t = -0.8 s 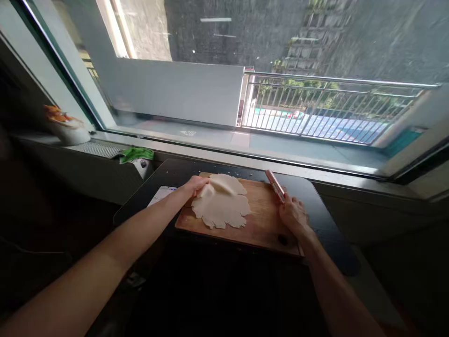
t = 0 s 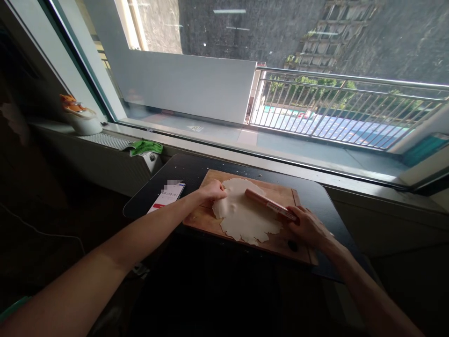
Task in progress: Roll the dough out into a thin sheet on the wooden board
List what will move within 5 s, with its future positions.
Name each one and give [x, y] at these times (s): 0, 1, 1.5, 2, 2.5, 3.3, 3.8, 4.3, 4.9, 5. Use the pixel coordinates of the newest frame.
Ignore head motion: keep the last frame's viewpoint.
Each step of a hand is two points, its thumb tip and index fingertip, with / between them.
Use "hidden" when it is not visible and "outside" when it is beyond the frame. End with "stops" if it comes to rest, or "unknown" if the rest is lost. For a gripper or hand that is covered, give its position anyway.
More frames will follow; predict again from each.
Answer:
wooden rolling pin: [276, 209] [274, 201] [280, 210] [279, 208] [279, 211] [270, 202] [272, 195] [273, 208] [276, 197] [270, 208]
right hand: [289, 217]/[284, 211] [243, 188]/[248, 181] [243, 187]/[249, 178] [243, 187]/[252, 176] [246, 184]/[247, 180] [239, 182]/[240, 183] [241, 177]/[246, 173] [242, 182]/[243, 185] [241, 180]/[247, 180] [239, 180]/[241, 179]

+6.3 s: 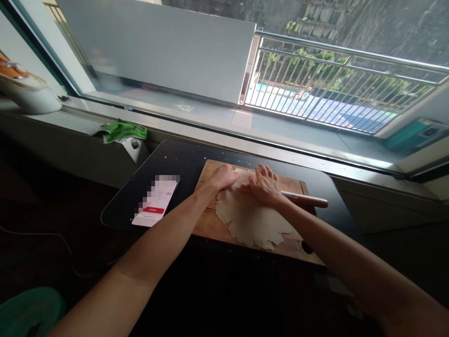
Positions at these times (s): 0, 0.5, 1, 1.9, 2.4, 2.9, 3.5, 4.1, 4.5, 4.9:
wooden rolling pin: [283, 196] [284, 203] [283, 193] [285, 195] [290, 213] [285, 208] [279, 196] [276, 187] [275, 187] [274, 184]
left hand: [235, 176]/[233, 181] [233, 182]/[233, 186] [236, 183]/[231, 187] [231, 200]/[231, 203] [229, 197]/[227, 201] [227, 197]/[226, 201] [232, 198]/[229, 202] [228, 198]/[228, 198] [227, 194]/[226, 196] [228, 189]/[225, 195]
right hand: [253, 182]/[256, 176] [251, 185]/[250, 177] [249, 178]/[251, 171] [253, 174]/[255, 171] [249, 194]/[245, 189] [248, 189]/[244, 185] [250, 194]/[246, 188] [236, 172]/[238, 163] [238, 170]/[239, 161] [237, 166]/[238, 159]

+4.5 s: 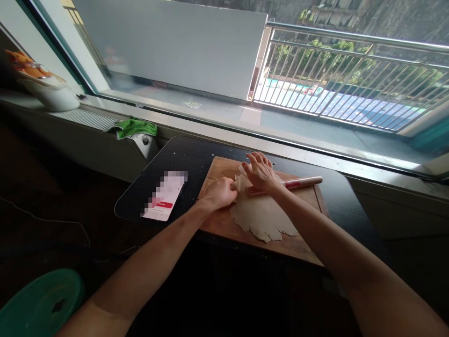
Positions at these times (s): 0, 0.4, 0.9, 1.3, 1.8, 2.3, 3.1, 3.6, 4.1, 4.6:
flat sheet of dough: [261, 207] [259, 202] [261, 201] [261, 199] [260, 200] [248, 198] [247, 195] [251, 194] stops
wooden rolling pin: [285, 185] [284, 182] [288, 185] [287, 184] [290, 188] [291, 193] [291, 186] [298, 176] stops
left hand: [234, 192]/[234, 193] [236, 186]/[232, 192] [238, 189]/[234, 189] [241, 194]/[239, 192] [245, 201]/[240, 196] [227, 196]/[228, 194] [227, 191]/[227, 197] [233, 195]/[228, 198] stops
right hand: [247, 167]/[247, 158] [245, 163]/[246, 156] [253, 159]/[256, 153] [255, 161]/[257, 153] [257, 165]/[258, 159] [244, 175]/[243, 171] [244, 185]/[245, 168] [267, 165]/[269, 163] [264, 163]/[264, 160] [267, 166]/[268, 160]

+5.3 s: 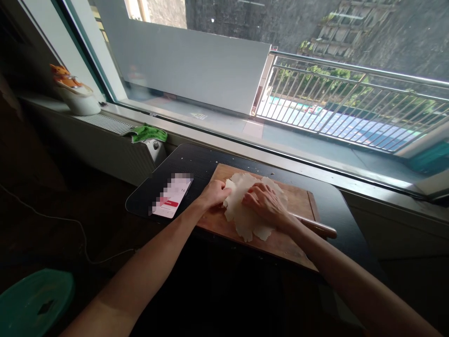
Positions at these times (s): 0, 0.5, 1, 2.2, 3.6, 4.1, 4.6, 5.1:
wooden rolling pin: [289, 215] [281, 199] [275, 194] [285, 209] [285, 202] [281, 202] [265, 193] [266, 197]
left hand: [229, 191]/[228, 197] [230, 190]/[229, 194] [228, 190]/[227, 194] [234, 201]/[231, 204] [229, 198]/[226, 204] [259, 177]/[258, 180] [256, 177]/[249, 166] [255, 182]/[253, 171]
right hand: [246, 191]/[248, 190] [240, 180]/[242, 176] [236, 174]/[240, 170] [251, 182]/[250, 179] [252, 171]/[254, 168] [282, 195]/[284, 204] [266, 176]/[268, 172] [262, 183]/[262, 178]

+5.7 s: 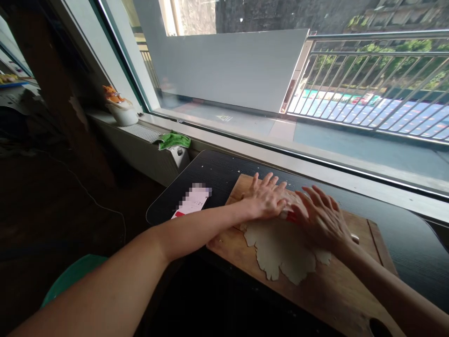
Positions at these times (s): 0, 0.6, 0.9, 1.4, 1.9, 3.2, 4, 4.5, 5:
wooden rolling pin: [300, 220] [300, 219] [300, 211] [301, 213] [302, 219] [303, 221] [306, 238] [313, 225] [313, 226]
left hand: [287, 200]/[283, 183] [287, 203]/[285, 185] [286, 194]/[283, 179] [286, 196]/[283, 181] [289, 200]/[284, 184] [285, 210]/[281, 192] [269, 233]/[281, 216] [247, 239]/[250, 240] [260, 240]/[260, 233]
right hand: [296, 206]/[294, 192] [299, 205]/[297, 194] [301, 198]/[302, 188] [303, 200]/[302, 192] [304, 201]/[303, 196] [308, 219]/[308, 207] [322, 257]/[311, 242] [343, 251]/[337, 245] [343, 252]/[337, 244]

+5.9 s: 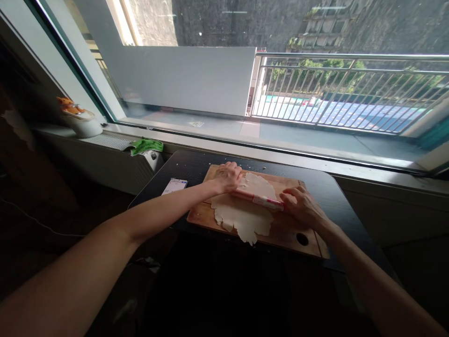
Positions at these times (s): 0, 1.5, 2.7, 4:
wooden rolling pin: [265, 201] [272, 190] [287, 201] [290, 201]
left hand: [242, 177]/[240, 177] [249, 167]/[248, 159] [267, 177]/[265, 171] [270, 182]/[271, 175]
right hand: [281, 194]/[279, 194] [274, 177]/[273, 173] [293, 192]/[291, 186] [289, 190]/[288, 185]

